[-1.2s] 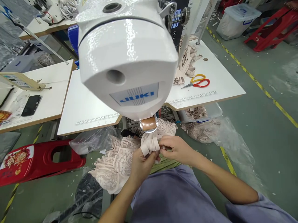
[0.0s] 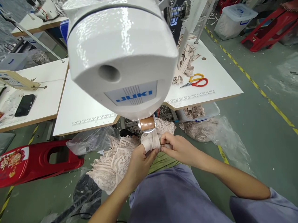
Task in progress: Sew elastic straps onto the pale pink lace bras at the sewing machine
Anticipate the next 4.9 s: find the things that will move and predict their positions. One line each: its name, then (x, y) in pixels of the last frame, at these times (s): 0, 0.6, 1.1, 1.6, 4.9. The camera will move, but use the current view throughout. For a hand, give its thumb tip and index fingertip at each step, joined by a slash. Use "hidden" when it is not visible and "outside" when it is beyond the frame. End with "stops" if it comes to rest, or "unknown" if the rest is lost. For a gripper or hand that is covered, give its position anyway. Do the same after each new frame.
pale pink lace bra: (151, 142) (150, 143) (145, 147) (130, 138) (130, 135)
left hand: (158, 148)/(161, 148) (159, 144)/(154, 151) (143, 145)/(145, 138) (149, 148)/(149, 130) (150, 138)/(145, 124)
right hand: (162, 147)/(164, 145) (160, 146)/(163, 149) (163, 144)/(161, 144) (153, 123)/(157, 125) unknown

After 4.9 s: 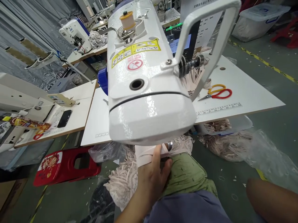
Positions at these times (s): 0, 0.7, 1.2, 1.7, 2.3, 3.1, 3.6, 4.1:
pale pink lace bra: (147, 155) (183, 165) (169, 175) (171, 166) (172, 166) (164, 168) (162, 168) (160, 168)
red and yellow scissors: (217, 93) (217, 93) (217, 93) (217, 93) (215, 92) (191, 173) (195, 177) (181, 171)

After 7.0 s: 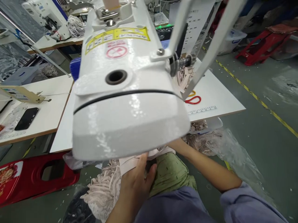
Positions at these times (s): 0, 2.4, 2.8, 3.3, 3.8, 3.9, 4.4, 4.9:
pale pink lace bra: (137, 161) (182, 136) (164, 141) stops
pale pink lace bra: hidden (123, 187) (125, 188) (155, 197) (180, 175) (176, 166) (173, 170) (177, 168)
pale pink elastic strap: hidden hidden hidden hidden hidden (176, 85) (195, 118) (180, 152)
left hand: (152, 164)/(148, 144) (153, 154)/(154, 146) (96, 211)/outside (153, 178)/(149, 169) (176, 163)/(174, 172) (167, 163)/(168, 169) (166, 162)/(168, 156) (179, 165)/(179, 179)

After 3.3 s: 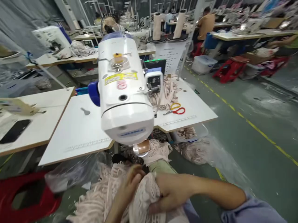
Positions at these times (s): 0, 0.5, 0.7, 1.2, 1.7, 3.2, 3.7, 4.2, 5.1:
pale pink lace bra: (147, 198) (169, 177) (166, 169) (163, 173) (164, 168) (150, 170) (150, 172) (151, 163) (150, 161)
pale pink elastic strap: hidden hidden (163, 100) (176, 125) (165, 152) hidden hidden hidden hidden
left hand: (144, 179)/(141, 173) (164, 164)/(163, 174) (156, 165)/(158, 172) (156, 164)/(158, 159) (165, 162)/(165, 175) (144, 152)/(149, 151) (143, 153)/(147, 150) (139, 156)/(144, 152) (136, 153)/(141, 150)
right hand: (148, 220)/outside (162, 97)/(164, 98) (162, 93)/(161, 95) (172, 109)/(175, 118) (164, 145)/(161, 149) unknown

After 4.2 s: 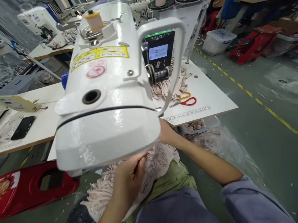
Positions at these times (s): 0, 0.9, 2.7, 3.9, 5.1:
pale pink lace bra: (157, 162) (157, 161) (154, 162) (153, 160) (161, 168)
pale pink elastic strap: hidden hidden hidden (147, 139) (189, 153)
left hand: (143, 158)/(149, 153) (140, 154)/(145, 150) (137, 154)/(140, 150) (139, 149)/(135, 154) (126, 165)/(128, 160)
right hand: (146, 130)/(148, 130) (147, 129)/(146, 127) (147, 128)/(148, 129) (149, 128)/(147, 127) (201, 125)/(207, 129)

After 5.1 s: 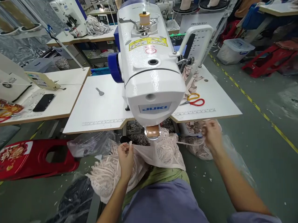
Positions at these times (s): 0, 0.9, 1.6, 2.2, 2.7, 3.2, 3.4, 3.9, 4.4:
pale pink lace bra: (162, 152) (160, 163) (150, 161) (157, 154) (162, 159) (165, 156) (165, 156) (164, 154) (159, 144)
pale pink elastic strap: (189, 144) (157, 154) (152, 154) (156, 149) (155, 147) (159, 146) (160, 146) (158, 143) (152, 132)
left hand: (131, 145)/(133, 143) (155, 155)/(154, 164) (148, 157)/(152, 158) (153, 147)/(154, 148) (151, 147)/(155, 147) (158, 149)/(160, 149) (157, 148)/(160, 149) (156, 142)/(155, 151) (143, 139)/(151, 134)
right hand: (204, 120)/(208, 125) (158, 155)/(157, 158) (156, 162)/(156, 168) (158, 153)/(153, 158) (160, 146)/(155, 148) (162, 146)/(163, 152) (163, 148)/(161, 154) (160, 142)/(158, 146) (157, 130)/(165, 132)

